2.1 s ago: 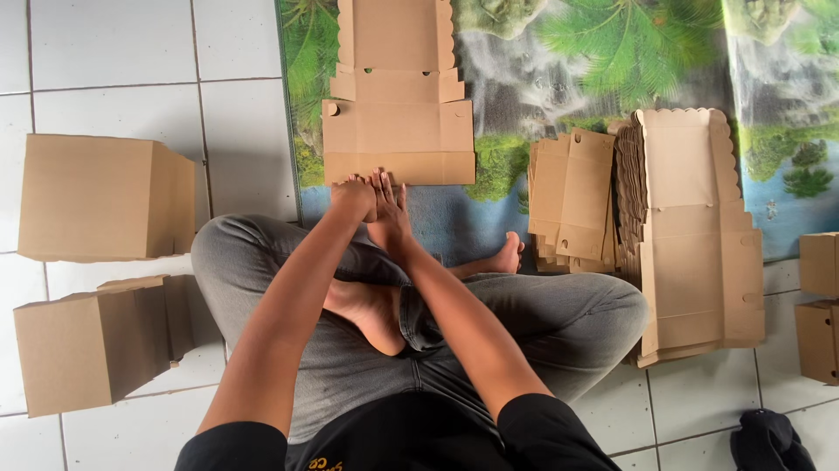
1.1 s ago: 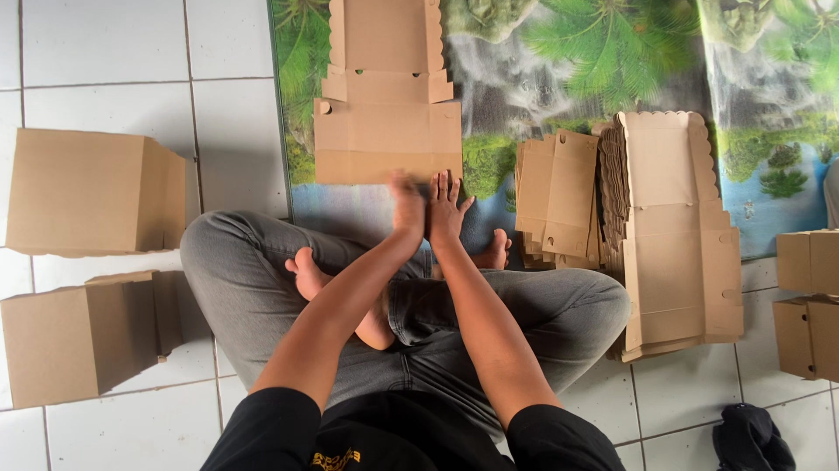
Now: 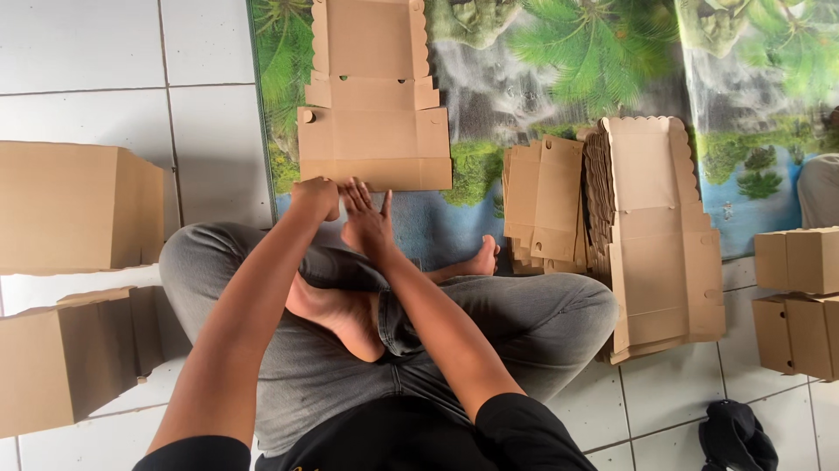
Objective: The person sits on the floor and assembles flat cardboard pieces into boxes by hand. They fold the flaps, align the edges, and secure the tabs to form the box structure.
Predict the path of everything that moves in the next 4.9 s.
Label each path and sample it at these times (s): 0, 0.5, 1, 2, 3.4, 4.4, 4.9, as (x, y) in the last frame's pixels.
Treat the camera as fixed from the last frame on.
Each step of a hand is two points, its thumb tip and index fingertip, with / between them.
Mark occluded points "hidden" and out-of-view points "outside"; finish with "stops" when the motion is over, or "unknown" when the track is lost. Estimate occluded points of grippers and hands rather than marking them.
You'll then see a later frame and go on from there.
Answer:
scalloped brown cardboard box blank: (374, 94) (369, 103) (366, 100) (375, 154) (377, 171) (372, 170) (378, 172)
left hand: (327, 208)/(326, 192) (324, 215)/(327, 204) (307, 93)/(301, 76) (311, 141)/(334, 119) (321, 169)/(322, 126) (289, 118)/(284, 121) (327, 132)/(315, 125)
right hand: (352, 223)/(343, 186) (406, 206)/(415, 188) (366, 208)/(376, 177) (365, 219)/(378, 186) (408, 223)/(416, 200) (421, 142)/(446, 110) (425, 131)/(443, 105)

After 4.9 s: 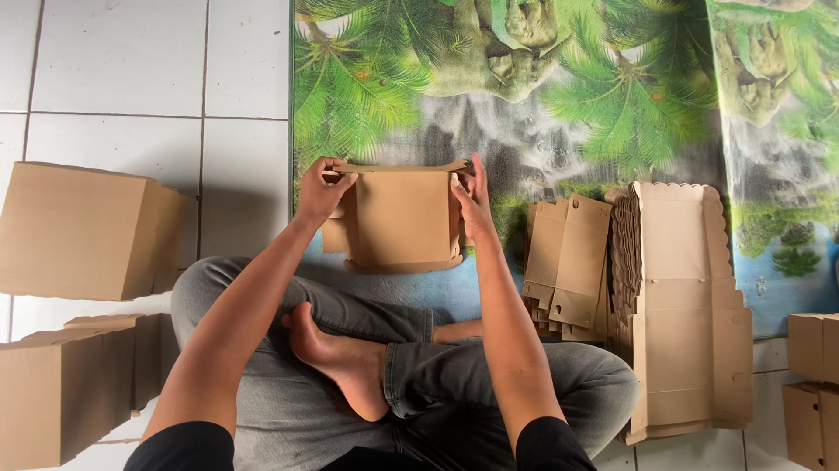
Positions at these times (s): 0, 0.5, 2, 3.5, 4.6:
left hand: (354, 175)/(343, 165) (358, 187)/(350, 166) (374, 192)/(349, 182) (404, 221)/(384, 180) (389, 174)/(376, 149)
right hand: (453, 181)/(473, 156) (445, 188)/(453, 180) (438, 203)/(453, 163) (433, 205)/(441, 187) (432, 169)/(443, 148)

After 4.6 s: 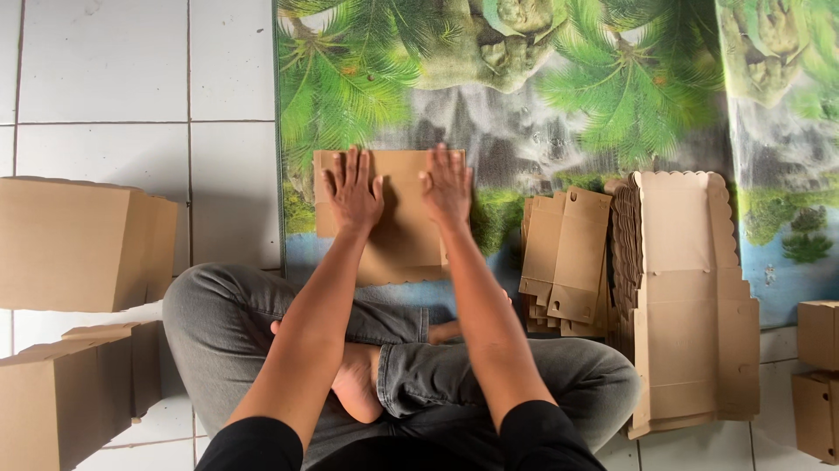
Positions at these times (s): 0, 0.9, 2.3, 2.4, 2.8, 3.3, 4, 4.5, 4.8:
left hand: (378, 176)/(364, 151) (349, 178)/(329, 152) (349, 172)/(336, 147) (350, 173)/(337, 147) (353, 172)/(340, 147) (351, 173)/(340, 146) (354, 176)/(341, 148) (371, 222)/(351, 197) (381, 213)/(354, 188)
right hand: (421, 170)/(433, 147) (360, 172)/(366, 153) (434, 181)/(441, 154) (432, 189)/(439, 164) (432, 268)/(440, 241) (423, 196)/(431, 176) (424, 218)/(436, 191) stops

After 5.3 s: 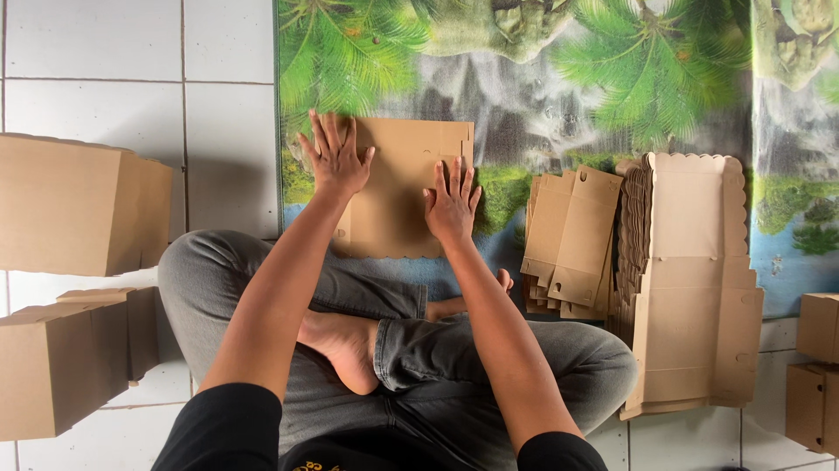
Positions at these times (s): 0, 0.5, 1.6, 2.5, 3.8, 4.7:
scalloped brown cardboard box blank: (397, 186) (390, 186) (392, 191) (399, 193) (399, 190) (397, 205)
left hand: (374, 148)/(351, 120) (370, 210)/(347, 155) (360, 238)/(346, 158) (367, 241)/(351, 159) (369, 235)/(350, 156) (334, 186)/(356, 167)
right hand: (427, 191)/(440, 163) (425, 192)/(440, 163) (378, 171)/(392, 138) (440, 251)/(443, 229) (443, 274)/(429, 217) (435, 288)/(411, 252)

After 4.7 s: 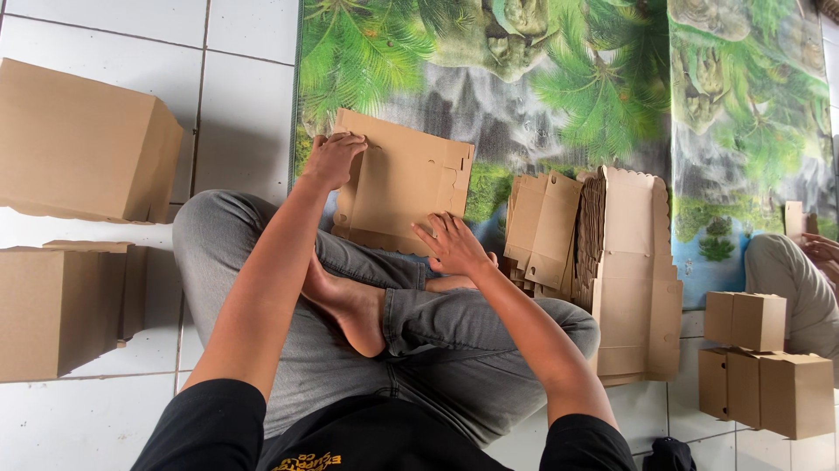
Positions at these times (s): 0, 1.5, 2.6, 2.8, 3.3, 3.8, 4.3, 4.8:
scalloped brown cardboard box blank: (401, 183) (403, 136) stops
left hand: (341, 163)/(364, 148) (362, 135)/(342, 122) (386, 169)/(372, 142) (375, 166)/(356, 137) (369, 173)/(354, 139) (377, 166)/(357, 136) stops
right hand: (432, 261)/(414, 225) (441, 156)/(462, 140) (424, 171)/(438, 151) (414, 168)/(437, 153) (378, 158)/(380, 147) (433, 179)/(441, 159) stops

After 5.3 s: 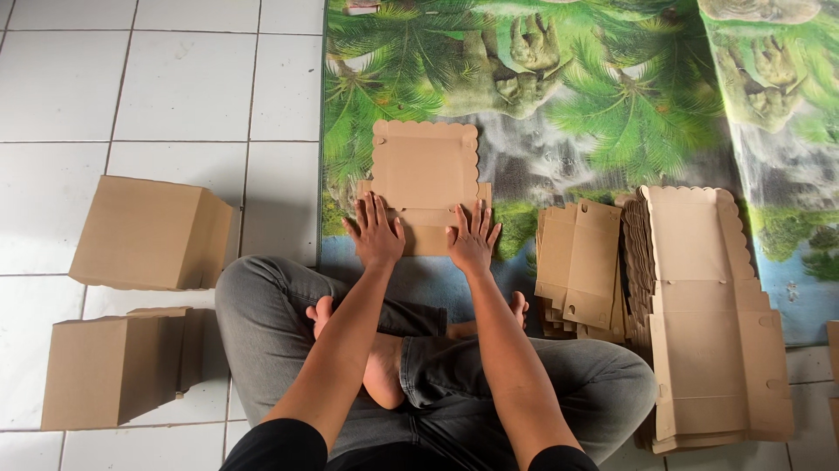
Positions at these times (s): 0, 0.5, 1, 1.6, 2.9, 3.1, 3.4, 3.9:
left hand: (397, 220)/(377, 197) (397, 220)/(377, 195) (398, 221)/(377, 198) (438, 228)/(427, 204) (407, 225)/(382, 206) (406, 226)/(382, 206) (415, 228)/(409, 204) (419, 229)/(408, 205)
right hand: (449, 227)/(459, 204) (449, 227)/(459, 205) (448, 228)/(458, 205) (450, 226)/(459, 203) (418, 221)/(421, 208) (442, 223)/(447, 210) (444, 229)/(454, 210) (444, 232)/(444, 216)

